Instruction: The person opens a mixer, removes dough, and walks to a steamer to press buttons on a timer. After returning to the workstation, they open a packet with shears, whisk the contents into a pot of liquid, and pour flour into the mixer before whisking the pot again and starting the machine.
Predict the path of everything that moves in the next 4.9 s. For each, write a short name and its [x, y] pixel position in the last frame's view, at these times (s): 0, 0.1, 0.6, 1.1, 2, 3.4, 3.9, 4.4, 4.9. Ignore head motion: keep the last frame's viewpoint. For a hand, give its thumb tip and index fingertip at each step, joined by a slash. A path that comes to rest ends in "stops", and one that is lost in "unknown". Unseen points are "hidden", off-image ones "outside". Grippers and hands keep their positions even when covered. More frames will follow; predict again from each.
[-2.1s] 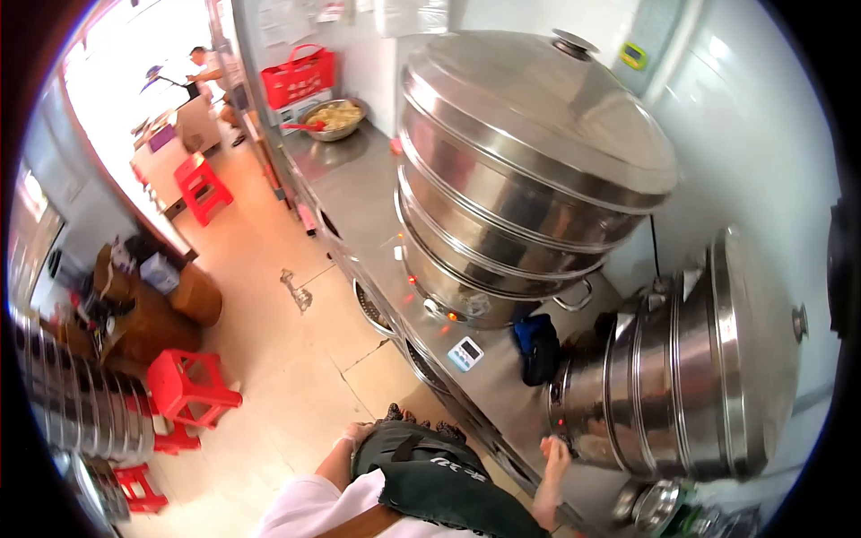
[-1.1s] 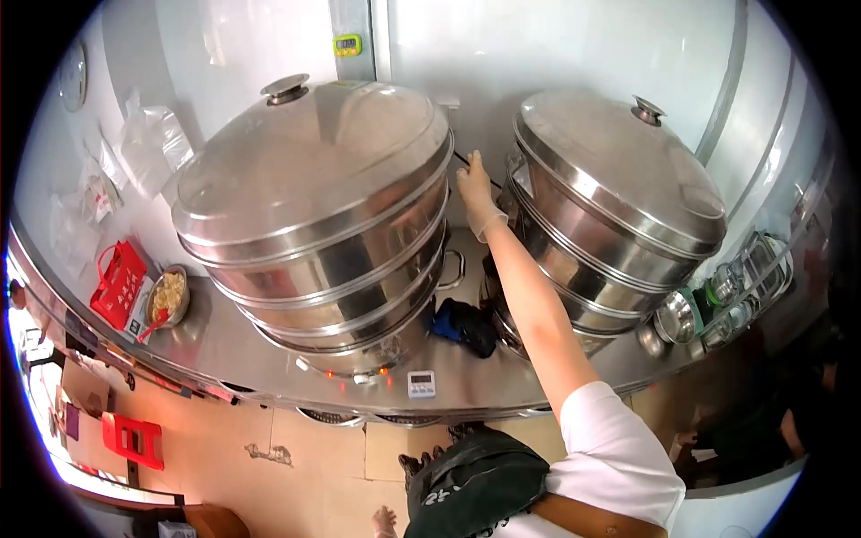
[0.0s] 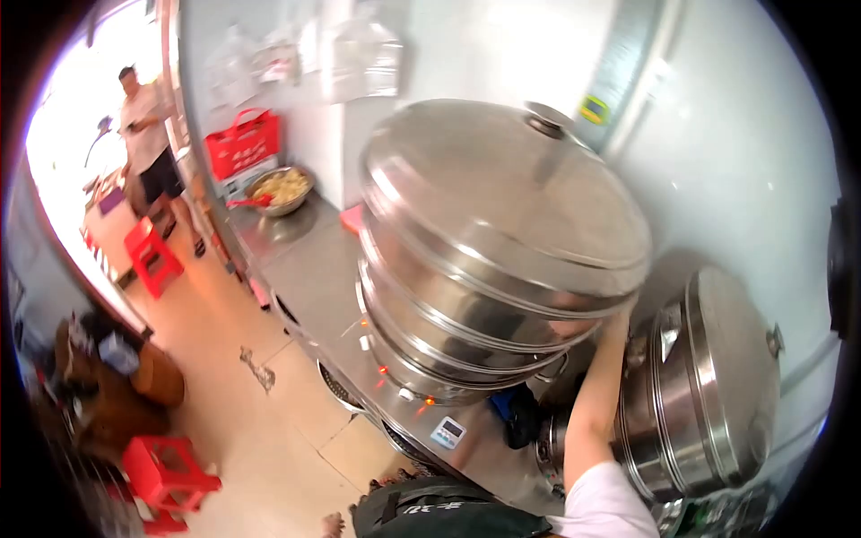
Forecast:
left hand: [338, 509]/[342, 512] [338, 510]/[342, 512] [331, 536]/outside [319, 527]/[325, 529] [316, 521]/[318, 530] [320, 519]/[324, 521] [321, 512]/[324, 514] [335, 506]/[337, 507] [365, 511]/[366, 514]
right hand: [631, 273]/[621, 263] [611, 305]/[614, 289] [534, 424]/[549, 410] [525, 438]/[540, 420] [517, 291]/[563, 221] [407, 462]/[419, 422] [454, 510]/[472, 485] [493, 520]/[512, 500] [620, 516]/[615, 510]

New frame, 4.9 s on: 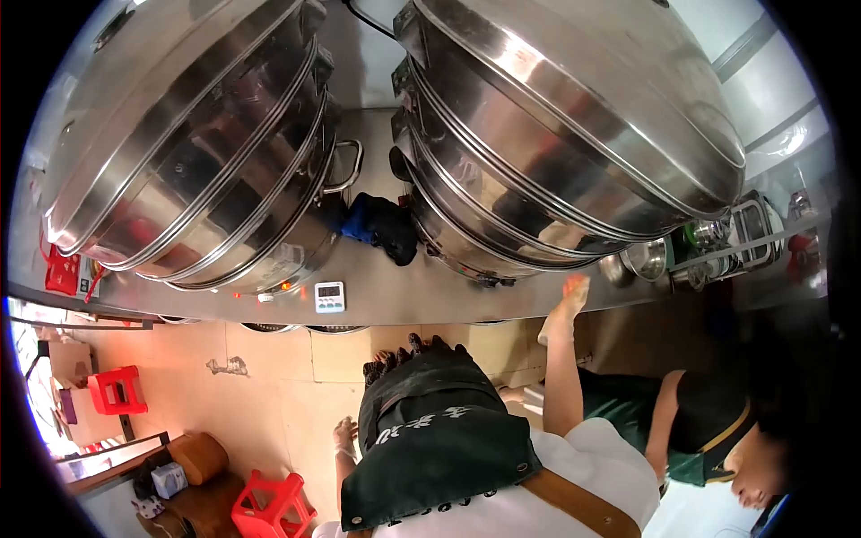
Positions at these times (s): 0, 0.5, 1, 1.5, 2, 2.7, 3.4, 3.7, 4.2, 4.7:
left hand: [347, 416]/[352, 416] [358, 429]/[362, 429] [371, 428]/[375, 429] [394, 452]/[400, 450] [423, 523]/[419, 521] unknown
right hand: [581, 278]/[572, 271] [572, 226]/[574, 210] [485, 252]/[486, 240] [447, 313]/[444, 304] [417, 364]/[413, 356] [388, 528]/[386, 522] unknown

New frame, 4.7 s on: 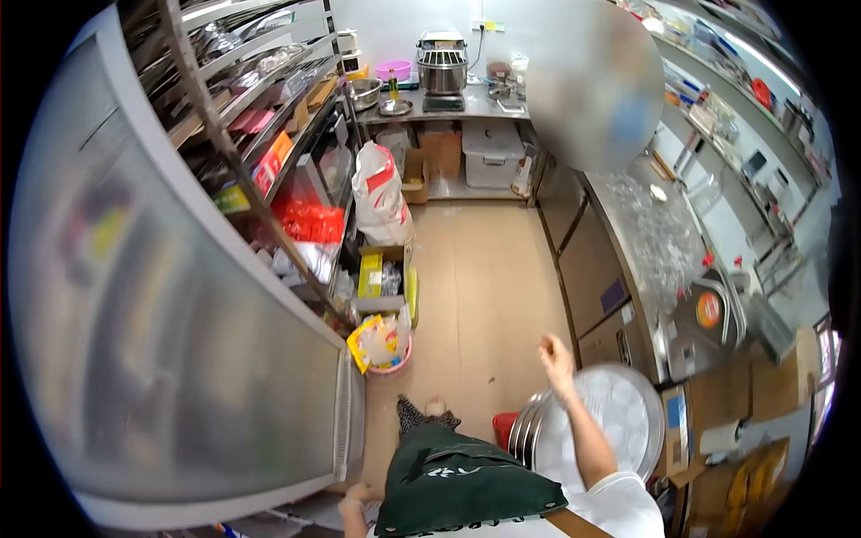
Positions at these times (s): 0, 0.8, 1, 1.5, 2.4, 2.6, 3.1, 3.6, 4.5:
wire mixer bowl guard: [441, 58] [441, 58] [441, 58] [444, 51] [452, 33] [456, 45] hidden hidden hidden
lump of beige dough: hidden hidden hidden [443, 57] [440, 67] [440, 77] [446, 86] [448, 85] [455, 94]
left hand: [377, 490]/[370, 487] [451, 138]/[447, 133] [444, 96]/[441, 91] [446, 66]/[443, 58] [445, 69]/[440, 70] [435, 76]/[430, 73] [450, 83]/[447, 86] [426, 54]/[425, 54] [418, 60]/[419, 55]
right hand: [541, 350]/[545, 337] [542, 163]/[546, 162] [505, 106]/[506, 102] [489, 80]/[489, 75] [455, 26]/[454, 27] [455, 43]/[454, 45] [468, 26]/[465, 28] [445, 71]/[444, 69] [446, 84]/[442, 82]

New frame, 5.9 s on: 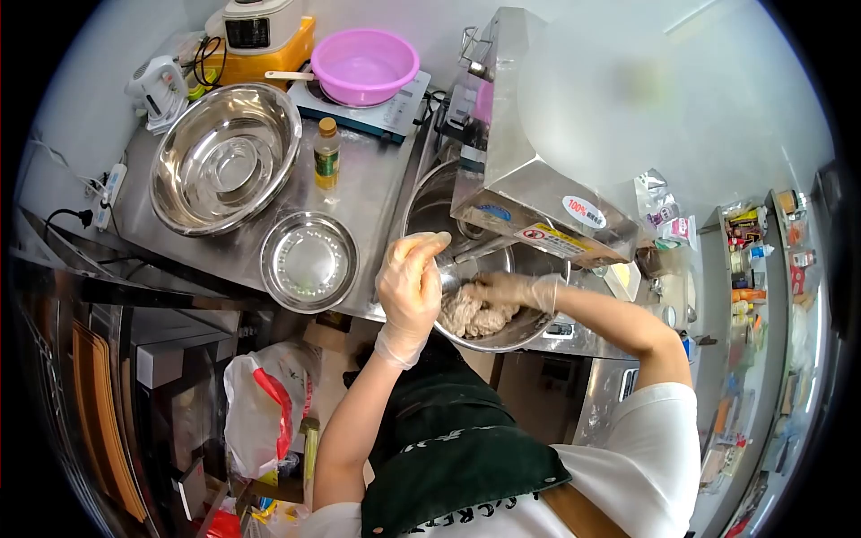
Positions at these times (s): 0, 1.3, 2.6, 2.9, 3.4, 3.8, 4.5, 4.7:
lump of beige dough: [476, 311] [708, 406] [597, 525] [588, 521] [617, 507] hidden hidden hidden
left hand: [428, 257]/[443, 241] [638, 390]/[632, 362] [574, 425]/[565, 405] [550, 406]/[536, 389] [561, 319]/[551, 304] [559, 285]/[549, 264] [487, 406]/[474, 402] [437, 451]/[422, 453]
right hand: [464, 295]/[470, 287] [604, 439]/[660, 395] [588, 518]/[585, 522] [586, 516]/[587, 525] [595, 416]/[601, 413] [604, 363]/[607, 356] [572, 367]/[568, 359] [526, 385]/[519, 380]

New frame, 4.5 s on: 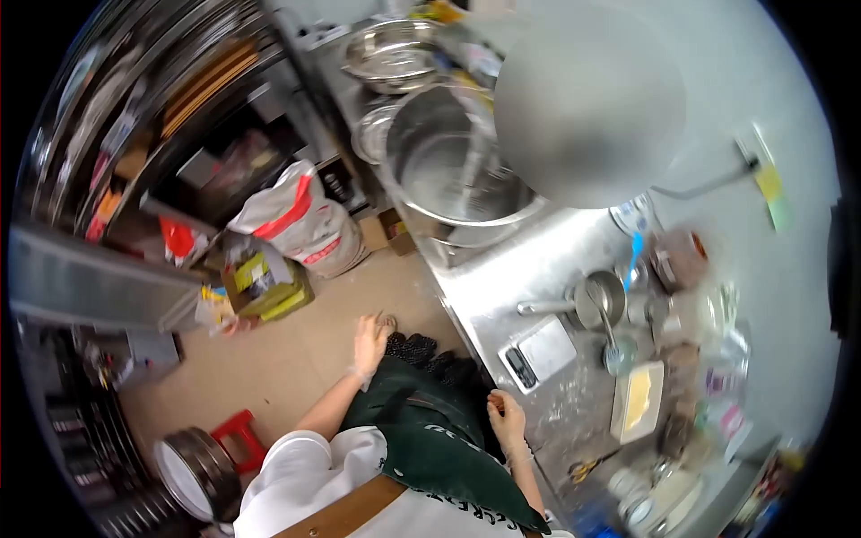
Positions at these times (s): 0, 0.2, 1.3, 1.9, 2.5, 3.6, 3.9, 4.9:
small yellow and red packet: hidden hidden hidden [346, 243] [408, 312] [560, 394] [572, 390] [602, 366]
left hand: [385, 328]/[380, 311] [327, 337]/[317, 324] [345, 305]/[336, 297] [341, 246]/[344, 246] [383, 290]/[393, 278] [561, 391]/[558, 382] [577, 386]/[576, 380] [607, 360]/[606, 355]
right hand: [491, 404]/[494, 392] [432, 355]/[432, 344] [401, 243]/[406, 245] [351, 251]/[347, 247] [416, 319]/[424, 320] [574, 398]/[577, 397] [585, 392]/[588, 388] [612, 358]/[610, 362]

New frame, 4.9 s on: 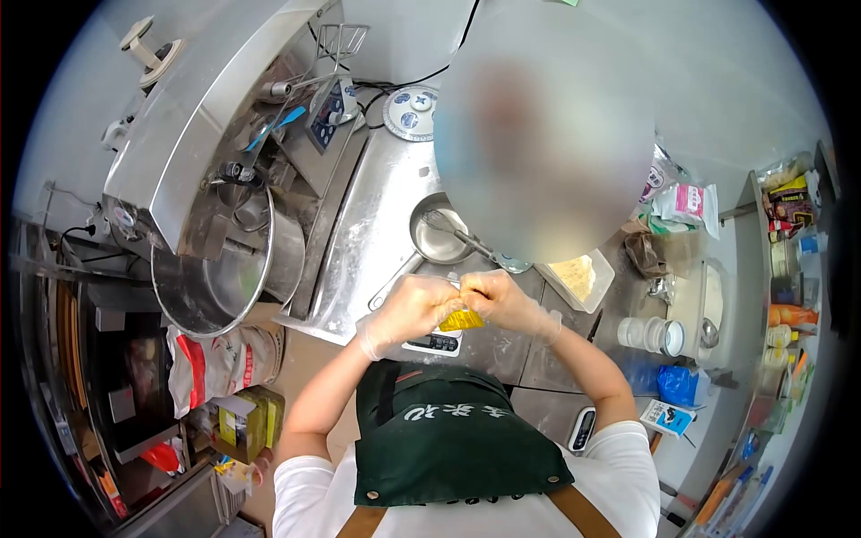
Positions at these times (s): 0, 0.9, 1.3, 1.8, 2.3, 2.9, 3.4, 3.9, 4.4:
small yellow and red packet: [460, 315] [474, 331] [482, 293] [471, 286] [456, 289] [456, 294] [461, 297] [445, 282] [476, 318]
yellow-handled shears: [585, 352] [585, 352] [581, 360] [584, 361] [533, 339] [500, 314] [503, 310] [538, 326] [565, 362]
left hand: [458, 306]/[455, 302] [472, 316]/[481, 325] [481, 292]/[484, 288] [468, 285]/[469, 281] [451, 290]/[453, 284] [449, 294]/[452, 290] [456, 295]/[458, 291] [438, 282]/[445, 278] [472, 303]/[485, 303]
right hand: [464, 298]/[468, 301] [498, 339]/[499, 333] [584, 357]/[590, 355] [574, 373]/[574, 369] [523, 362]/[532, 327] [500, 352]/[506, 309] [499, 344]/[508, 307] [538, 347]/[552, 323] [503, 310]/[497, 301]

